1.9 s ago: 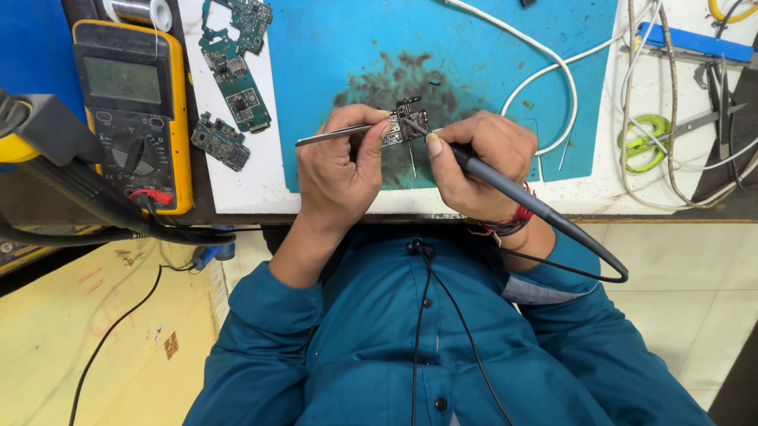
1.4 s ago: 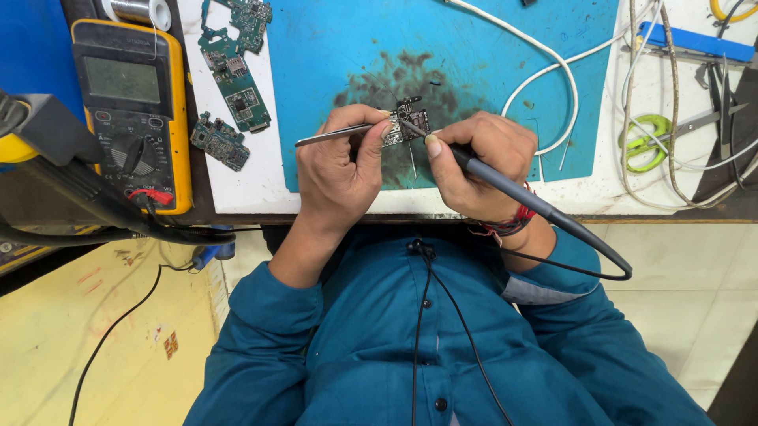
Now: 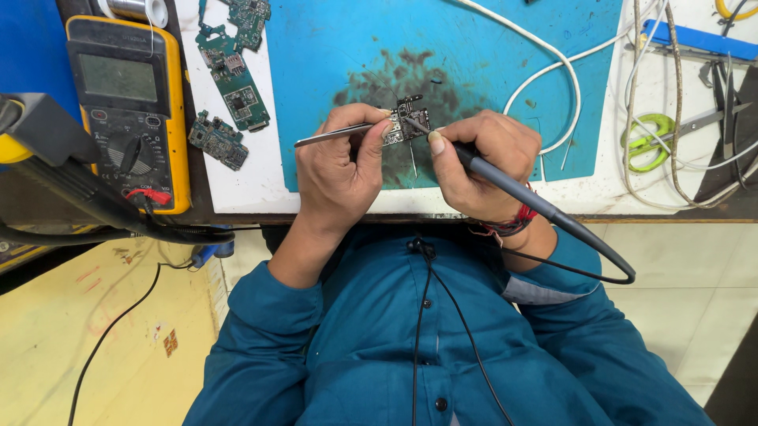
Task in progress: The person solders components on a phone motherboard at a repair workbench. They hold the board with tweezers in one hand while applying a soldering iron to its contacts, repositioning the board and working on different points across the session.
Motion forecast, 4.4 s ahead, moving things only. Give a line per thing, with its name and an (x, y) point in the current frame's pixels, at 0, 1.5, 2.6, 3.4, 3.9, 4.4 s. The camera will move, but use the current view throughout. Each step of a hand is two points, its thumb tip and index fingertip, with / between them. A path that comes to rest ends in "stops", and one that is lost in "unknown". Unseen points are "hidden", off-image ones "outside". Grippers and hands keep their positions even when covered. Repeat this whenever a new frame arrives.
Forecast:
grey soldering iron: (505, 181) (508, 180) (438, 154) (438, 154) (500, 156) (519, 183)
metal tweezers: (341, 133) (341, 133) (339, 127) (312, 128) (348, 133) (347, 131)
small black phone motherboard: (406, 122) (406, 122) (404, 114) (395, 110) stops
left hand: (387, 120)/(379, 113) (388, 121)/(379, 113) (385, 121)/(376, 119) (364, 117)/(354, 104) (391, 121)/(383, 112) (391, 121)/(382, 113)
right hand: (436, 134)/(447, 140) (441, 127)/(452, 133) (412, 134)/(421, 87) (411, 145)/(417, 89) (455, 115)/(468, 95) (449, 143)/(450, 139)

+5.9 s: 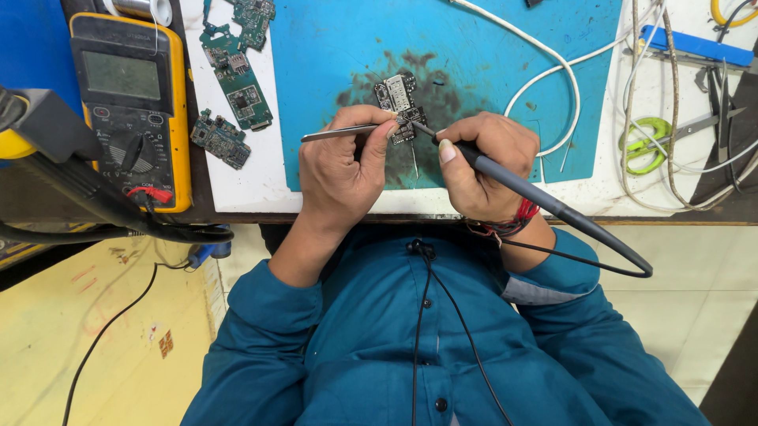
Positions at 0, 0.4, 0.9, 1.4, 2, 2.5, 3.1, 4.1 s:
grey soldering iron: (514, 182) (513, 182) (513, 183) (515, 200) (508, 195) (509, 191) (506, 165) (526, 177)
right hand: (445, 142)/(448, 139) (446, 143)/(448, 138) (447, 142)/(449, 138) (453, 145)/(456, 140) (444, 143)/(451, 144) (444, 140)/(452, 144) (451, 133)/(471, 114) (452, 130)/(457, 137)

